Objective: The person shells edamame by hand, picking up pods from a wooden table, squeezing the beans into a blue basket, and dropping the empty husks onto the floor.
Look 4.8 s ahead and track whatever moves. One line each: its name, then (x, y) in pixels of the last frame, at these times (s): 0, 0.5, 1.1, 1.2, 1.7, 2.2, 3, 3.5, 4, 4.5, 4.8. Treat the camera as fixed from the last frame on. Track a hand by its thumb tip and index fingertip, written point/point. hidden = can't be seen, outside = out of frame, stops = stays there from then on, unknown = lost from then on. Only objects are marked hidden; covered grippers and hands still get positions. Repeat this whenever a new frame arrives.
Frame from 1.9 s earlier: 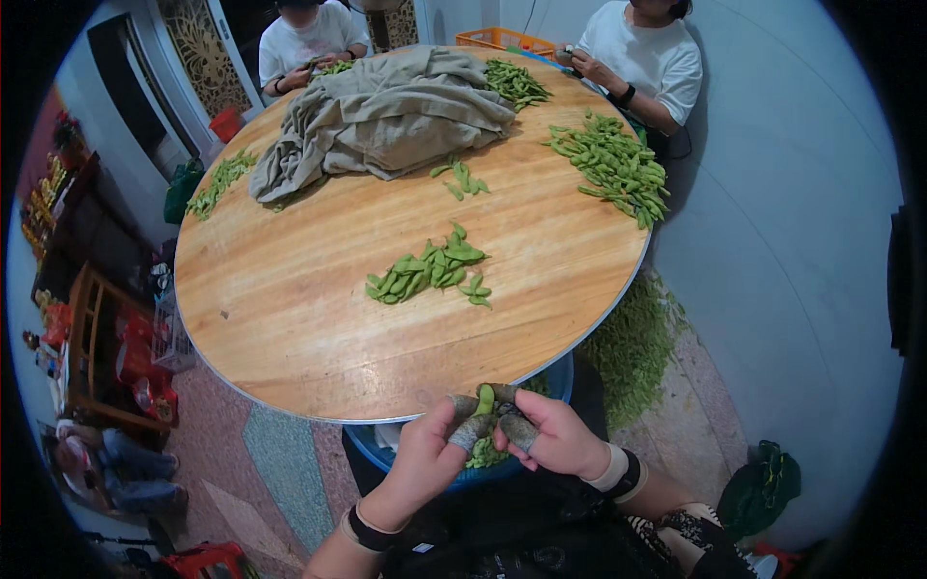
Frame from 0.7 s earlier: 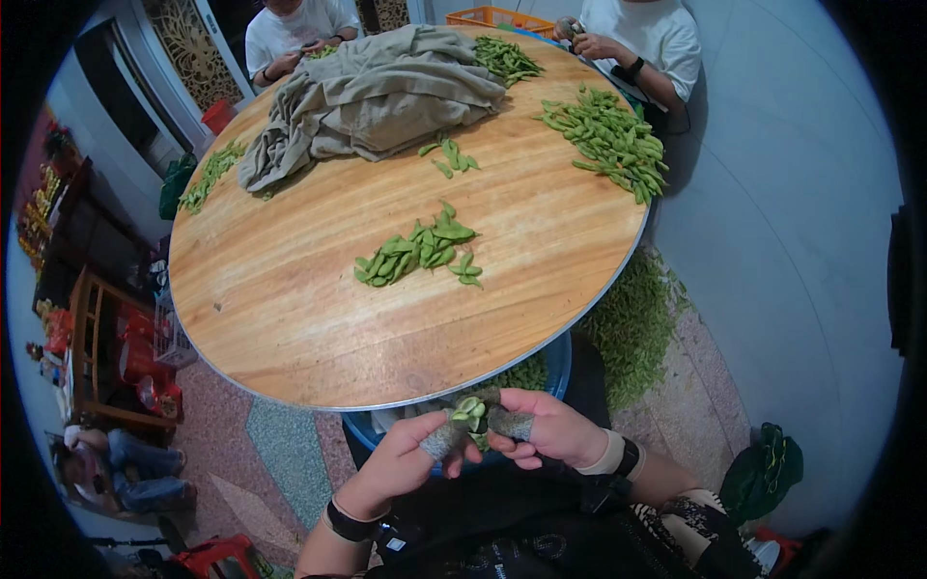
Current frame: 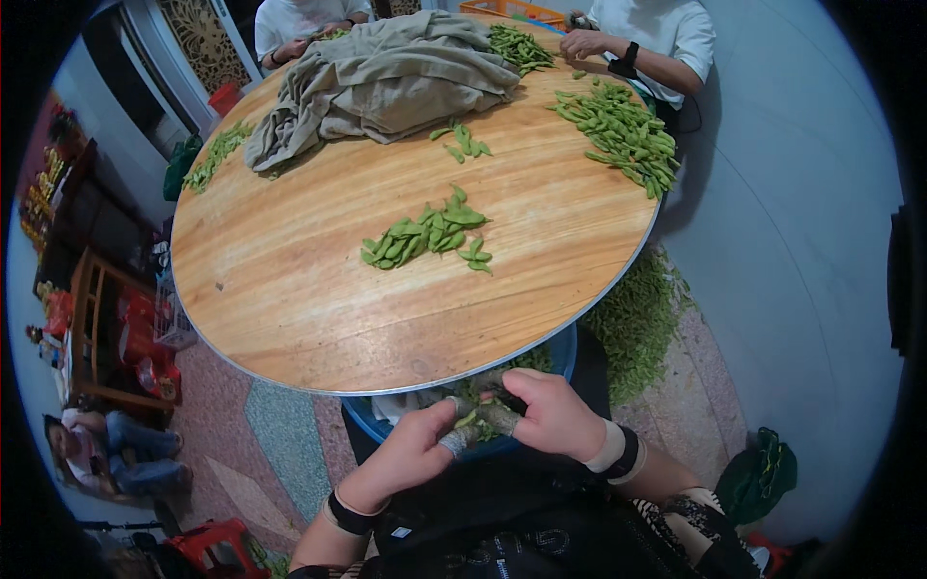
green edamame pod: hidden (433, 376) (463, 396) (464, 397) (468, 401) (476, 408) (469, 408) (473, 421) (485, 418) hidden hidden
left hand: (455, 439)/(470, 421) (449, 393)/(461, 376) (461, 415)/(474, 409) (462, 417)/(476, 413) (463, 416)/(457, 414) (456, 407)/(471, 425) (459, 433)/(472, 420) (463, 449)/(468, 438) (485, 438)/(465, 408) (481, 223)/(479, 181) (452, 253)/(464, 231)
right hand: (492, 413)/(495, 395) (488, 411)/(489, 399) (501, 421)/(471, 399) (488, 416)/(479, 416) (486, 414)/(466, 405) (493, 407)/(474, 380) (487, 430)/(497, 410) (486, 430)/(490, 413) (497, 404)/(493, 396) (653, 364)/(652, 356) (620, 371)/(614, 357)

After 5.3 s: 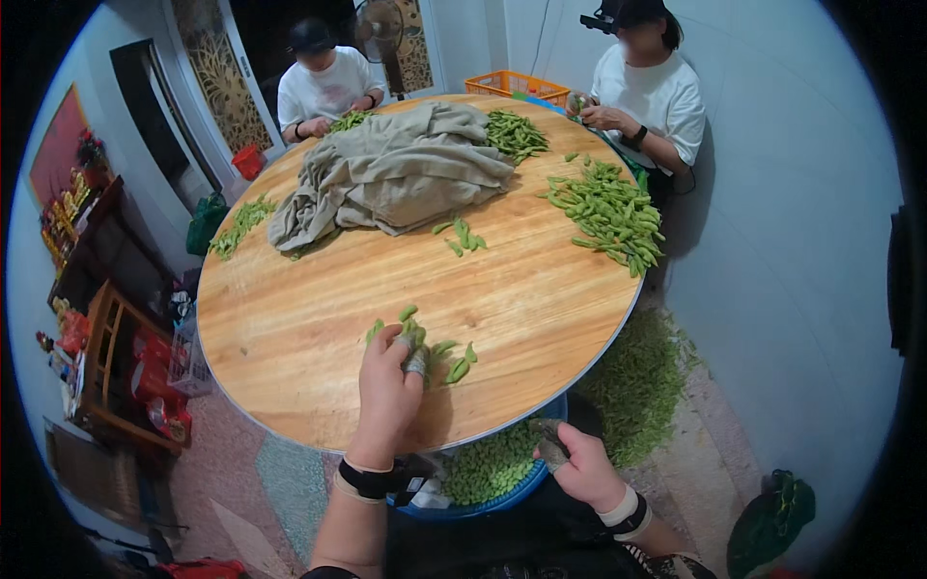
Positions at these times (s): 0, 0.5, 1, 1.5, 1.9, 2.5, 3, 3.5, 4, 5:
green edamame pod: hidden (450, 420) (475, 447) (469, 459) (461, 465) (462, 468) (467, 481) (462, 499) (461, 461) hidden
left hand: (415, 364)/(419, 343) (449, 449)/(461, 429) (454, 482)/(472, 460) (449, 476)/(450, 465) (458, 487)/(452, 476) (451, 492)/(463, 491) (438, 511)/(457, 499) (453, 518)/(461, 519) (441, 489)/(447, 487) (436, 454)/(440, 453)
right hand: (547, 451)/(542, 436) (506, 455)/(492, 418) (493, 479)/(475, 437) (485, 476)/(459, 455) (477, 480)/(455, 464) (477, 480)/(465, 460) (493, 471)/(492, 452) (462, 505)/(470, 497) (492, 466)/(498, 458) (494, 450)/(489, 438)

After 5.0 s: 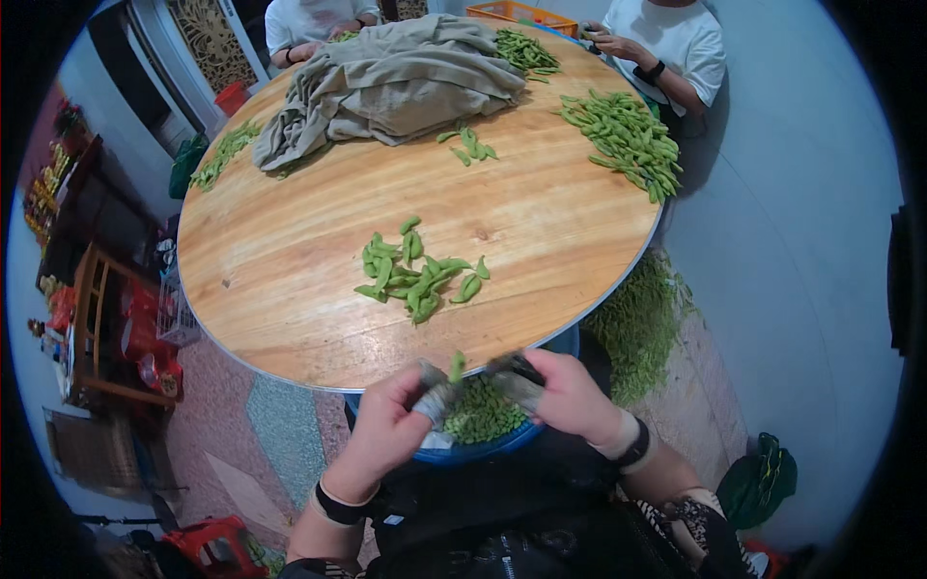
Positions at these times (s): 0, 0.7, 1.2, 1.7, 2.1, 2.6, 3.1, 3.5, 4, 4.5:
green edamame pod: (456, 368) (471, 388) (475, 422) (463, 402) (463, 420) (470, 378) (466, 378) (470, 392) (463, 408) (468, 407)
left hand: (442, 390)/(447, 389) (457, 420)/(476, 406) (460, 433)/(469, 446) (441, 431)/(438, 425) (443, 430)/(440, 420) (449, 403)/(456, 374) (448, 405)/(449, 377) (454, 412)/(453, 389) (450, 410)/(465, 403) (455, 411)/(459, 398)
right hand: (508, 384)/(501, 370) (505, 417)/(471, 385) (496, 422)/(469, 424) (487, 417)/(461, 409) (481, 411)/(458, 409) (499, 412)/(474, 404) (484, 407)/(467, 401) (481, 396)/(472, 396) (470, 427)/(465, 422) (472, 414)/(471, 407)

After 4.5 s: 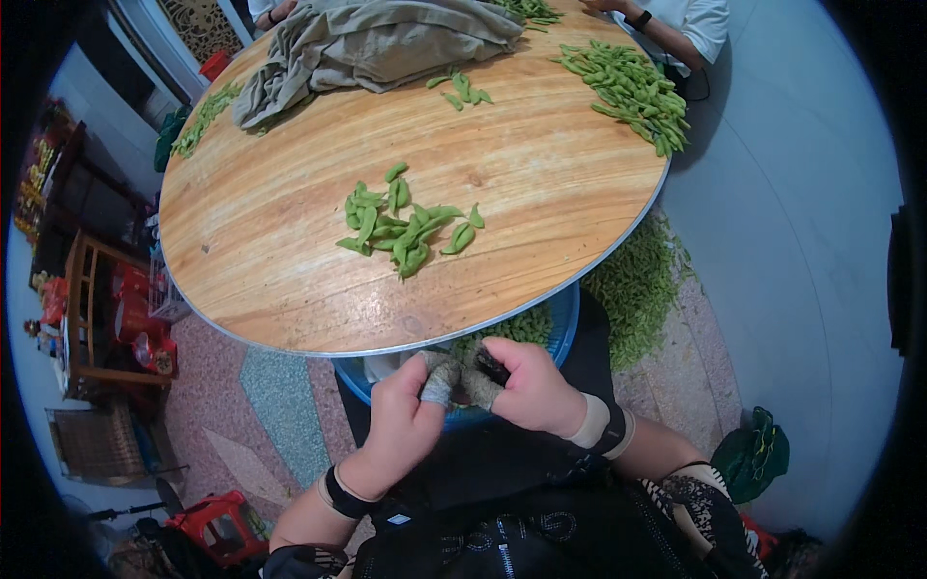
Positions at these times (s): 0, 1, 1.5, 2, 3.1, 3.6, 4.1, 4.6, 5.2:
green edamame pod: (462, 370) (471, 369) (472, 373) (494, 375) hidden hidden hidden hidden hidden
green edamame pod: (461, 237) (461, 237) (461, 237) (461, 237) (461, 237) (461, 237) (461, 237) (461, 237) (442, 242)
left hand: (447, 374)/(452, 360) (450, 392)/(457, 363) (461, 395)/(468, 371) (477, 399)/(482, 373) (441, 373)/(454, 352) (419, 379)/(428, 344) (352, 401)/(349, 385) (336, 415)/(331, 402) (350, 413)/(347, 400)
right hand: (466, 378)/(465, 370) (509, 368)/(516, 353) (485, 397)/(484, 381) (497, 379)/(500, 370) (624, 350)/(628, 343) (622, 356)/(626, 350) (602, 333)/(599, 317) (568, 320)/(575, 306) (466, 253)/(476, 234)

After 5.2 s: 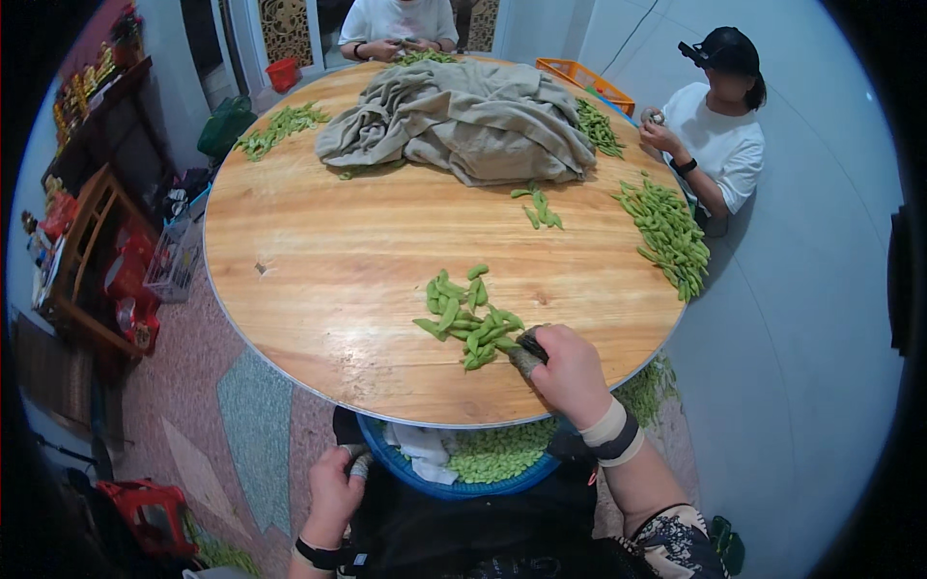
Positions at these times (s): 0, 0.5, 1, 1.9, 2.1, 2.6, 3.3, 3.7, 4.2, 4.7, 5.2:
green edamame pod: (510, 345) (494, 443) (485, 429) (489, 445) (484, 442) (500, 459) (492, 460) (496, 453) (487, 448) (483, 449) (570, 468)
left hand: (363, 465)/(362, 453) (461, 457)/(471, 439) (471, 458)/(485, 442) (476, 472)/(477, 454) (458, 458)/(461, 456) (472, 476)/(479, 473) (469, 479)/(476, 474) (470, 470)/(474, 467) (452, 464)/(461, 457) (455, 463)/(457, 456) (544, 476)/(543, 463)
right hand: (521, 356)/(533, 342) (509, 452)/(507, 432) (511, 465)/(495, 433) (507, 466)/(480, 444) (504, 475)/(481, 445) (511, 464)/(507, 439) (502, 482)/(509, 464) (512, 466)/(518, 450) (513, 447)/(510, 428) (505, 451)/(504, 438) (574, 454)/(573, 452)

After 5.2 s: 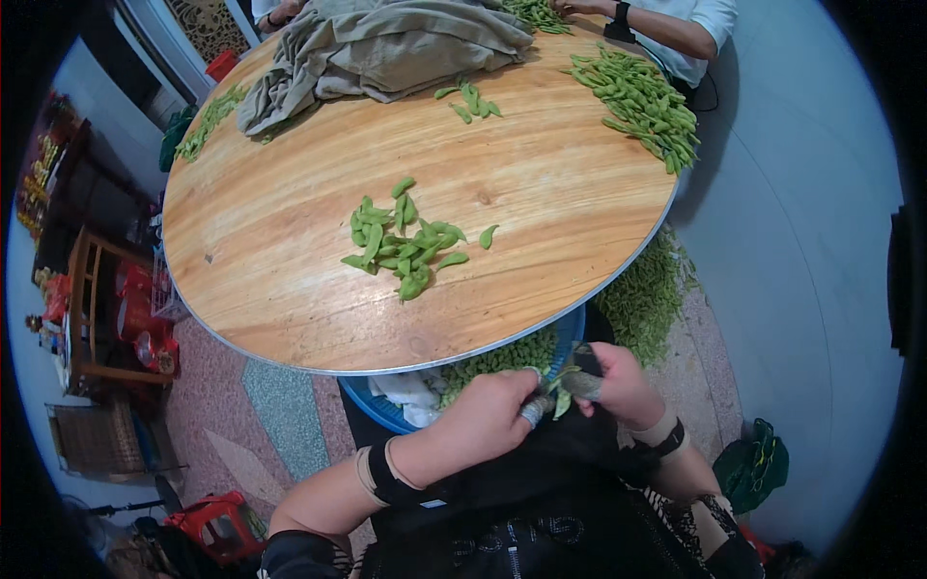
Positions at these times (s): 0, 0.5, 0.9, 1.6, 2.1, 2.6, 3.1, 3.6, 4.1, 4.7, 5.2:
green edamame pod: hidden hidden (497, 317) (484, 370) (481, 376) (475, 375) hidden hidden hidden hidden hidden
green edamame pod: hidden hidden hidden hidden hidden hidden hidden hidden (451, 322) (504, 394) (482, 370)
left hand: (531, 412)/(528, 396) (451, 263)/(452, 253) (462, 332)/(471, 308) (471, 394)/(484, 373) (462, 392)/(471, 376) (451, 381)/(471, 386) (437, 348)/(432, 331) (369, 267)/(359, 260) (440, 349)/(439, 328) (458, 409)/(472, 391) (464, 400)/(473, 374)
right hand: (566, 380)/(567, 378) (621, 350)/(621, 338) (554, 373)/(546, 343) (513, 403)/(493, 366) (508, 400)/(480, 365) (513, 404)/(501, 381) (592, 354)/(596, 340) (546, 369)/(557, 358) (530, 390)/(515, 341) (518, 402)/(480, 368) (516, 398)/(491, 350)

